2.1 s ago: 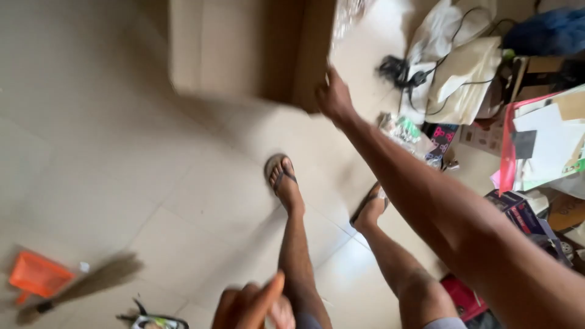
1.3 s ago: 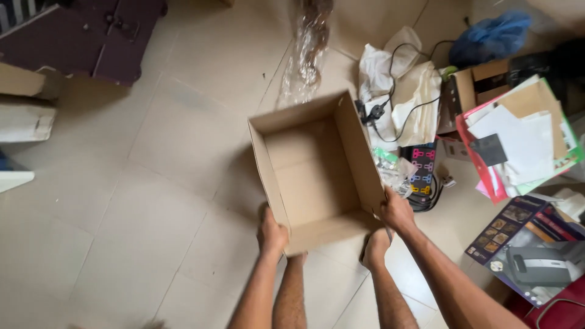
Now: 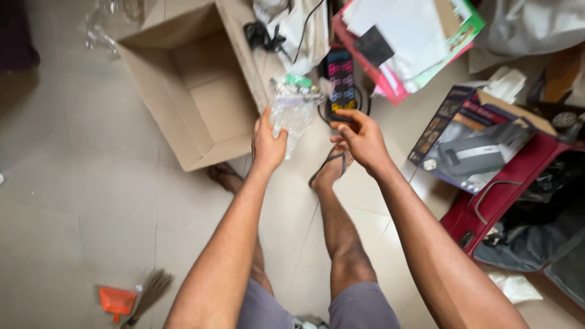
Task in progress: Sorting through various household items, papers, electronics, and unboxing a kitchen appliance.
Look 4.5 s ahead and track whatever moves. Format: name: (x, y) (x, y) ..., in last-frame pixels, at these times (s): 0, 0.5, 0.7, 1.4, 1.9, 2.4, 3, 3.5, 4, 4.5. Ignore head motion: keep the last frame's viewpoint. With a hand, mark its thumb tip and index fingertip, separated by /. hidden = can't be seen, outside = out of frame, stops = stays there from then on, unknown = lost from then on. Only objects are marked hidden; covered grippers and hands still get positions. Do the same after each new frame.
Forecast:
stack of papers and folders: (407, 41) (407, 41) (407, 41) (418, 11) (430, 12) (437, 14) (379, 72) (294, 103) (174, 71) (173, 61)
left hand: (284, 130)/(266, 107) (347, 116)/(323, 91) (382, 88)/(355, 65) (397, 41)/(379, 47) (409, 44)/(394, 44) (419, 47)/(397, 35) (365, 106)/(343, 93) (293, 133)/(271, 123) (183, 108)/(161, 96) (179, 88)/(163, 78)
right hand: (342, 126)/(338, 112) (516, 87)/(510, 70) (558, 54)/(555, 35) (448, 21)/outside (452, 31)/(466, 9) (461, 40)/(474, 29) (410, 85)/(412, 76) (326, 115)/(337, 93) (217, 81)/(232, 62) (207, 70)/(225, 61)

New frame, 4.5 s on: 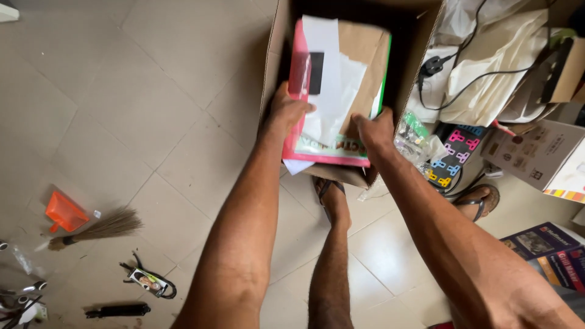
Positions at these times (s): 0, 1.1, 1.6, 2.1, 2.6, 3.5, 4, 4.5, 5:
stack of papers and folders: (336, 91) (369, 92) stops
white box with colorful striped edges: (539, 157) (539, 157) (495, 180) (519, 203) (552, 196) (546, 174) stops
small black box with brown flaps: (565, 71) (565, 71) (565, 71) (565, 71) (565, 71) (565, 71) (565, 71) (564, 103) (544, 87)
left hand: (315, 108)/(303, 84) (411, 198)/(412, 151) (483, 213)/(477, 180) (534, 253)/(534, 215) (562, 227)/(575, 187) (424, 231)/(429, 204) (512, 174)/(521, 148) (530, 134)/(504, 103) (542, 131)/(537, 115)
right hand: (356, 113)/(374, 111) (485, 218)/(483, 206) (545, 220)/outside outside/(578, 234) (578, 235)/(575, 233) (496, 204)/(518, 203) (548, 174)/(578, 169) outside (552, 100)/outside

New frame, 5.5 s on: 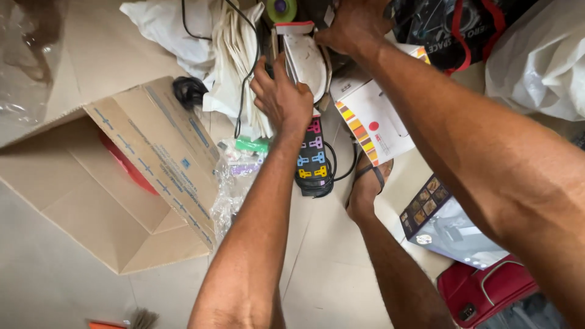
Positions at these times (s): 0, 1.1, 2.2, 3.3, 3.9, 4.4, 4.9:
small black box with brown flaps: (352, 23) hidden (70, 221) (140, 152) (115, 179) (144, 227) (144, 227)
open red and white box with appliance: (303, 64) (280, 40) outside (116, 254) (88, 256) (113, 230) (113, 230)
thin black cord: hidden hidden outside outside outside outside (170, 270)
left hand: (300, 85)/(285, 54) (285, 83)/(282, 64) outside/(153, 324) (171, 253)/(155, 237) (131, 239)/(138, 231) (147, 230)/(102, 226) (223, 270)/(215, 262)
right hand: (318, 40)/(346, 1) (368, 122)/(364, 120) (128, 239)/(23, 194) (182, 233)/(190, 223) (140, 194)/(110, 182) (149, 227)/(118, 205) (259, 260)/(223, 242)

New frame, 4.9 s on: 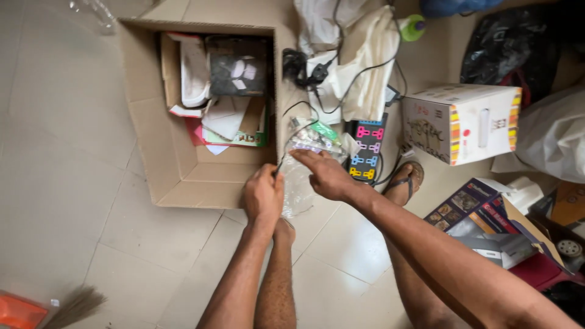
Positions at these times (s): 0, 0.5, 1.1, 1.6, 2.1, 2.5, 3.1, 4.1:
thin black cord: (297, 123) (284, 124) (270, 124) (259, 125) stops
black power cable with plug: (343, 69) (343, 69) (343, 69) (343, 69) (391, 87) (480, 53) (466, 18) (409, 153)
left hand: (279, 177)/(273, 168) (411, 171)/(413, 172) (270, 149)/(247, 131) (374, 119)/(369, 99) (401, 99)/(396, 95) (563, 60)/(564, 46) outside (375, 98)/(390, 104)
right hand: (315, 178)/(291, 150) (374, 182)/(368, 158) (309, 137)/(304, 113) (404, 90)/(403, 78) (426, 98)/(445, 62) (448, 77)/(490, 32) (452, 115)/(436, 115) (488, 140)/(448, 135)

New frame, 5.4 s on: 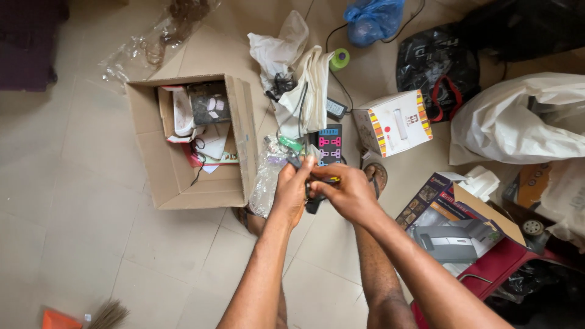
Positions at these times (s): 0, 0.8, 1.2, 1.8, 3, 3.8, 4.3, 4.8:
black power cable with plug: (309, 164) (347, 154) (383, 120) (362, 103) stops
clear plastic bag of small items: (272, 172) (272, 172) (272, 172) (272, 172) (283, 193) (214, 222) (177, 209) (191, 148)
left hand: (301, 156)/(312, 162) (361, 131)/(355, 143) (393, 141)/(366, 127) (330, 169)/(319, 161) (284, 196)/(281, 185) (223, 222)/(180, 198) (180, 201)/(178, 192) (200, 172)/(191, 166)
right hand: (318, 183)/(315, 169) (344, 180)/(344, 164) (389, 142)/(397, 127) (391, 168)/(410, 127) (288, 179)/(305, 170) (225, 202)/(233, 203) (196, 219)/(182, 183) (217, 152)/(203, 132)

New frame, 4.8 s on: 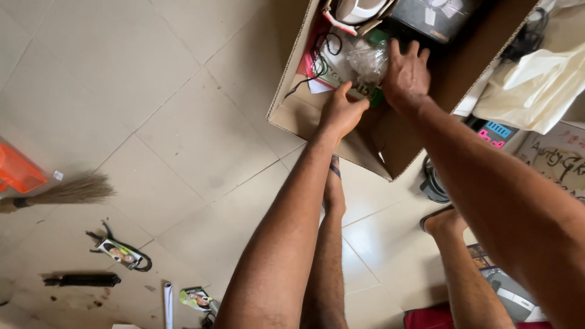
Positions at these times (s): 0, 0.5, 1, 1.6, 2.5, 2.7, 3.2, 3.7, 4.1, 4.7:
clear plastic bag of small items: (367, 59) (325, 48) (362, 64) stops
black power strip with colorful sockets: (484, 139) (484, 139) (484, 139) (484, 139) (484, 139) (484, 139) (417, 133) (413, 154) (443, 221) outside
left hand: (366, 102)/(346, 81) (318, 86)/(322, 75) (337, 129)/(336, 92) (451, 174)/(465, 161) (551, 78)/(576, 16) (535, 84)/(545, 33) (400, 120)/(400, 106) (416, 136)/(394, 118) (449, 241)/(444, 223) outside
right hand: (386, 84)/(392, 47) (332, 81)/(337, 74) (349, 120)/(345, 99) (470, 200)/(468, 188) outside (524, 137)/(524, 122) (407, 123)/(439, 119) (416, 141)/(428, 136) (429, 257)/(463, 213) (416, 222)/(415, 209)

